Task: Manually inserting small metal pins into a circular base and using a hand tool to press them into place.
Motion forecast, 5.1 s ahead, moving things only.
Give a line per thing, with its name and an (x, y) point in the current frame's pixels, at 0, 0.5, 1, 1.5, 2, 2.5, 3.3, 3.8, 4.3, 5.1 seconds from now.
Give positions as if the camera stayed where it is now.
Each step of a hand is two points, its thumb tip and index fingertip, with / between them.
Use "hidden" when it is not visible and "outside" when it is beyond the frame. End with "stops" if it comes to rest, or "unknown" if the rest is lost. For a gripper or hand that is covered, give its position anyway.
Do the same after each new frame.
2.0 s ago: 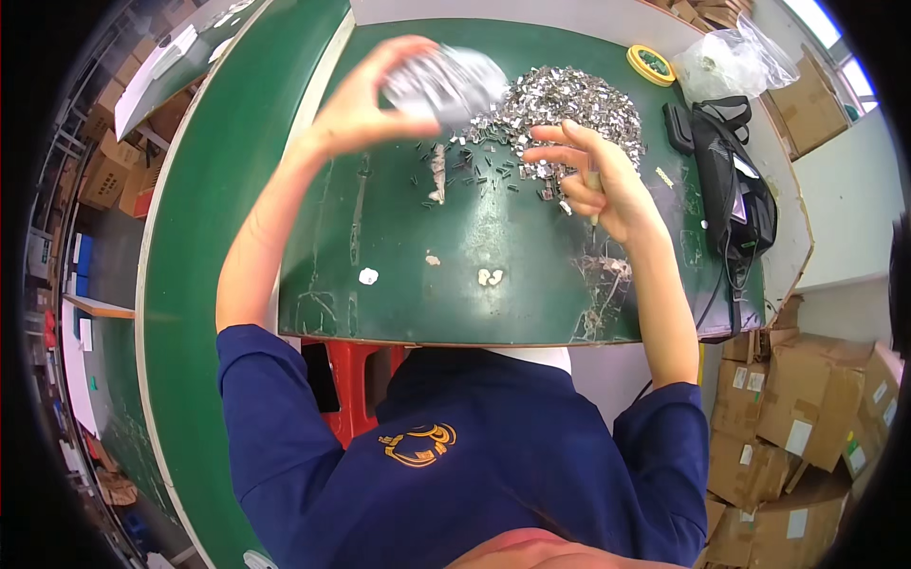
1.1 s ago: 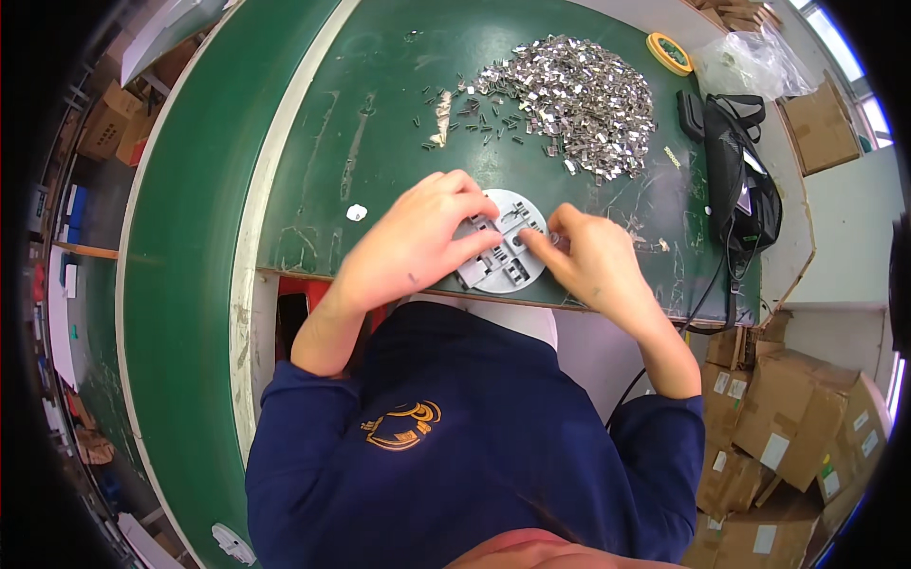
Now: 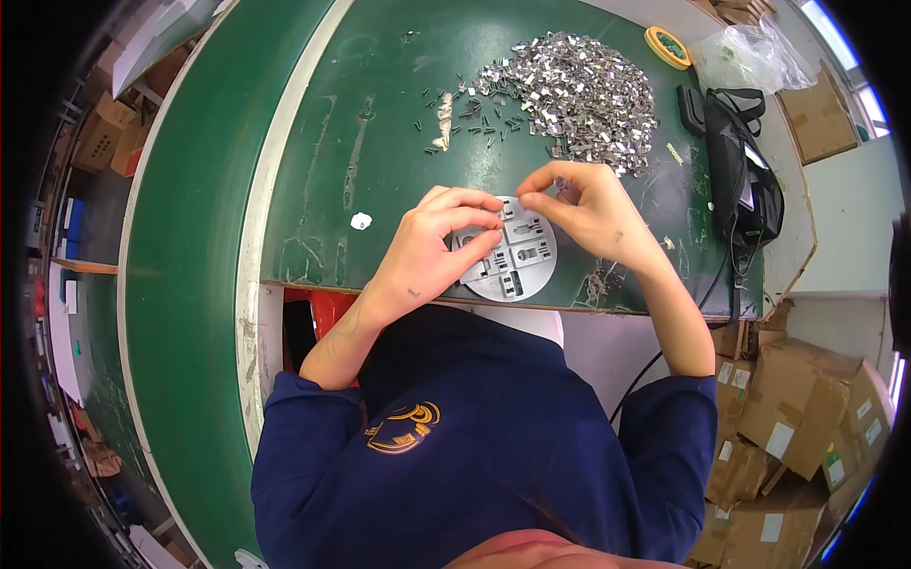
small screwdriver-like hand tool: (565, 189) (557, 202) (558, 206) (560, 221) (543, 254) (532, 249) (542, 196) (566, 161) (531, 147) (578, 244)
small dark metal pin: (518, 199) (506, 219) (507, 226) (507, 229) (497, 233) (495, 236) hidden hidden hidden hidden
small dark metal pin: hidden hidden hidden hidden hidden hidden hidden hidden (494, 152) (516, 248)
left hand: (493, 240)/(501, 226) (500, 238)/(507, 221) (502, 243)/(502, 231) (491, 245)/(494, 236) (483, 240)/(490, 228) (481, 245)/(489, 229) (515, 306)/(487, 197) (515, 305)/(490, 199) (513, 307)/(485, 192) (480, 258)/(503, 242)
right hand: (531, 200)/(528, 196) (514, 215)/(513, 212) (514, 218)/(513, 215) (519, 228)/(518, 222) (519, 240)/(510, 230) (517, 238)/(511, 231) (536, 143)/(561, 213) (541, 138)/(558, 196) (506, 149)/(498, 140) (531, 254)/(528, 239)

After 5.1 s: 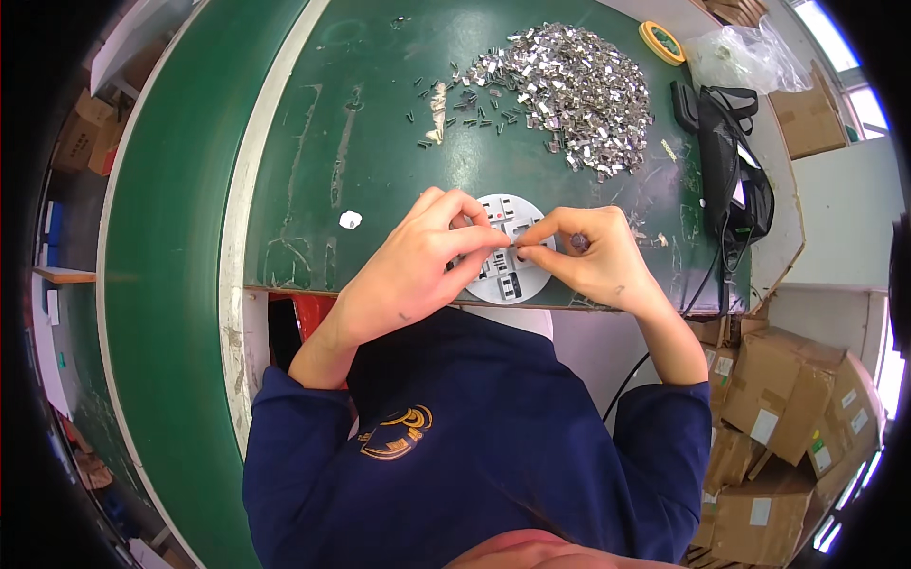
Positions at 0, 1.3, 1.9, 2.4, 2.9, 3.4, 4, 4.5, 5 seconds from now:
small screwdriver-like hand tool: (576, 242) (564, 284) (550, 240) (510, 237) (513, 247) (594, 212) (579, 203) (583, 200) (588, 209)
small dark metal pin: (512, 246) (509, 240) (499, 241) (487, 238) (486, 238) hidden hidden hidden hidden
left hand: (475, 256)/(500, 240) (495, 243)/(497, 231) (481, 251)/(484, 238) (476, 248)/(474, 236) (475, 248)/(473, 236) (502, 296)/(500, 200) (501, 291)/(497, 202) (491, 244)/(490, 237) (489, 239)/(492, 234)
right hand: (529, 252)/(525, 237) (518, 251)/(521, 245) (517, 246)/(520, 234) (502, 243)/(499, 229) (501, 236)/(501, 234) (559, 167)/(564, 243) (536, 179)/(541, 233) (579, 157)/(566, 208) (591, 158)/(572, 218)

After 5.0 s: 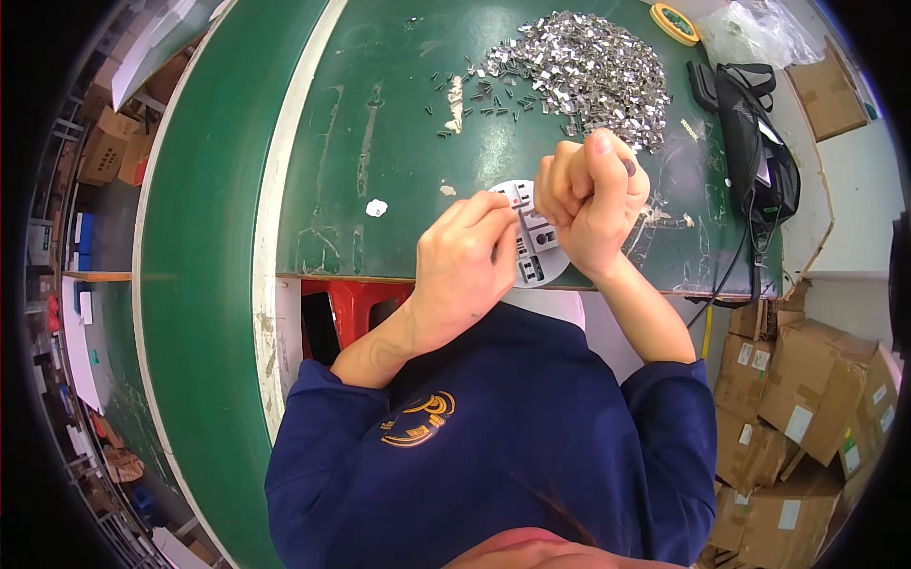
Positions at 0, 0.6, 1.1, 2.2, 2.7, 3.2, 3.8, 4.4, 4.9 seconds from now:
round grey plastic base: (522, 235) (516, 231) (520, 239) (193, 242) stops
round grey plastic base: hidden hidden hidden outside outside outside (475, 202) (497, 223) (514, 233)
small screwdriver-like hand tool: (598, 182) (586, 175) (581, 177) (575, 163) hidden hidden (583, 147) (543, 118) (571, 192)
small dark metal pin: hidden hidden hidden hidden hidden hidden hidden (522, 116) (517, 211)
left hand: (510, 223)/(513, 217) (501, 230)/(510, 212) (526, 282)/(509, 186) (271, 144)/(207, 144) (329, 16)/(284, 22) outside/(276, 15) (426, 239)/(492, 137) (478, 227)/(461, 144) (499, 241)/(501, 200)
right hand: (594, 132)/(584, 193) (542, 139)/(541, 197) (537, 161)/(565, 220) (539, 158)/(575, 191) (514, 206)/(542, 206) (511, 211)/(543, 212) (560, 157)/(566, 162) (532, 122)/(521, 108) (532, 209)/(527, 206)

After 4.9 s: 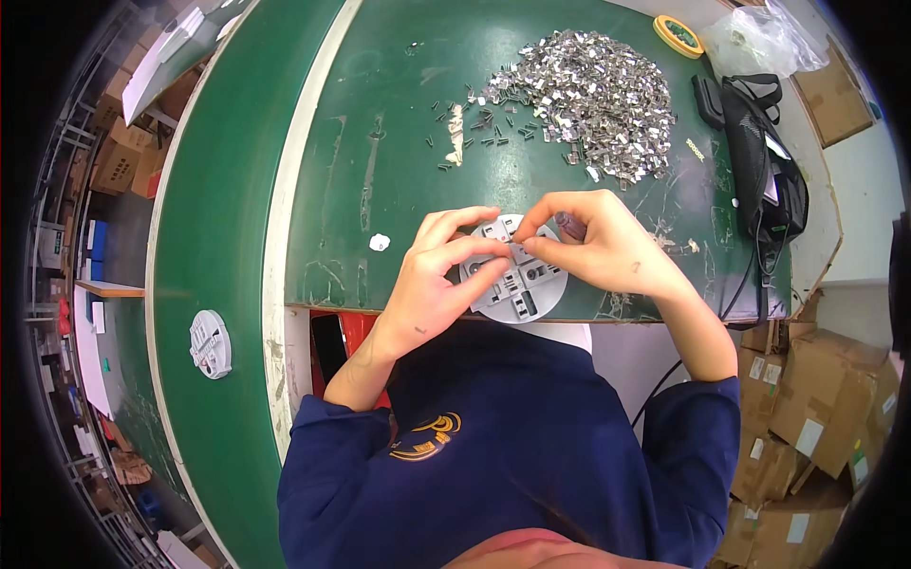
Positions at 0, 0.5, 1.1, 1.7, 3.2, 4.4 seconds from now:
small screwdriver-like hand tool: (571, 225) (538, 262) (568, 216) (561, 215) (525, 272) (560, 194)
small dark metal pin: (517, 245) (493, 273) (512, 242) (514, 242) (500, 255) hidden
left hand: (501, 273)/(502, 233) (483, 252)/(489, 240) (497, 257)/(502, 241) (499, 260)/(502, 243) (486, 265)/(488, 252) (526, 323)/(497, 223)
right hand: (532, 243)/(527, 239) (512, 275)/(508, 270) (525, 239)/(523, 235) (525, 240)/(521, 235) (530, 264)/(520, 250) (499, 171)/(542, 239)

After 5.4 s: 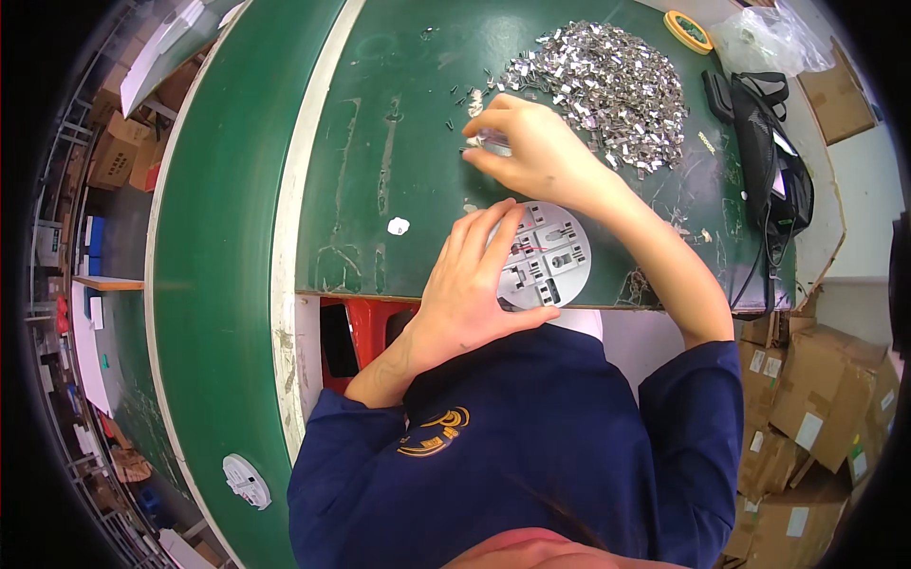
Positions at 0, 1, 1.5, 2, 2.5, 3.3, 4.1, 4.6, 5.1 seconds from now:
small screwdriver-like hand tool: (491, 139) (615, 241) (608, 248) (612, 256) (597, 245) (556, 230) (601, 195) (607, 226) (565, 212)
small dark metal pin: (463, 149) (544, 241) (542, 242) (544, 246) (535, 243) (523, 241) hidden hidden hidden
left hand: (544, 309)/(517, 205) (527, 252)/(527, 243) (530, 253)/(529, 245) (532, 254)/(531, 247) (519, 257)/(520, 242) (512, 251)/(509, 241) (519, 266)/(511, 225) (546, 299)/(529, 206) (526, 257)/(523, 218)
right hand: (473, 142)/(475, 135) (560, 248)/(558, 233) (555, 252)/(554, 238) (557, 254)/(555, 240) (552, 246)/(544, 235) (541, 242)/(534, 230) (551, 202)/(573, 219) (561, 189)/(564, 248) (604, 136)/(590, 199)

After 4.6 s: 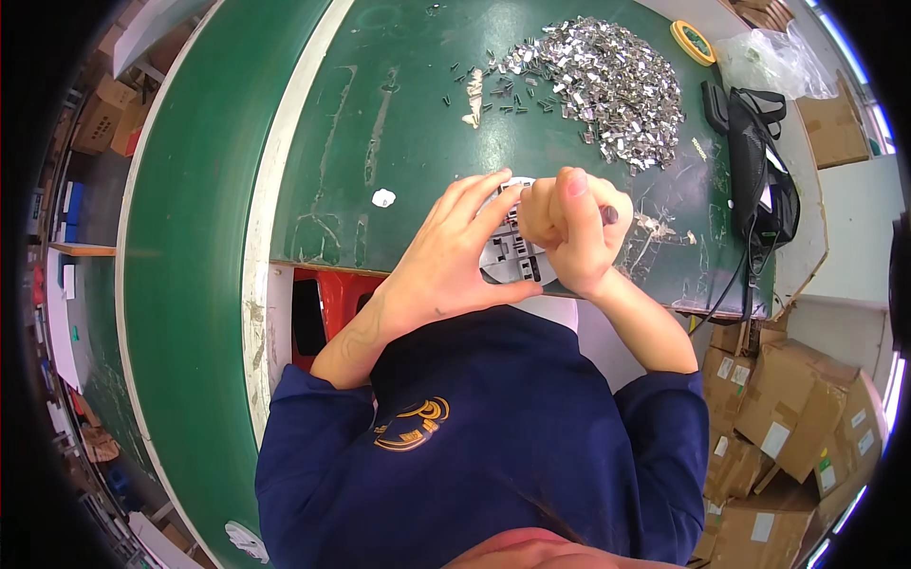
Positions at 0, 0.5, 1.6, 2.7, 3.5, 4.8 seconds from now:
round grey plastic base: (522, 233) (522, 235) (520, 242) (518, 235) (419, 166) (194, 206)
small screwdriver-like hand tool: (605, 215) (562, 197) (563, 200) (555, 205) (591, 186) (593, 141)
left hand: (528, 286)/(520, 189) (513, 240)/(513, 200) (507, 219)/(512, 214) (503, 229)/(508, 210) (436, 221)/(395, 122) (521, 116)/(536, 100)
right hand: (563, 172)/(557, 233) (611, 125)/(589, 187) (617, 108)/(600, 180) (594, 149)/(595, 210) (649, 136)/(650, 193) (579, 133)/(585, 129)

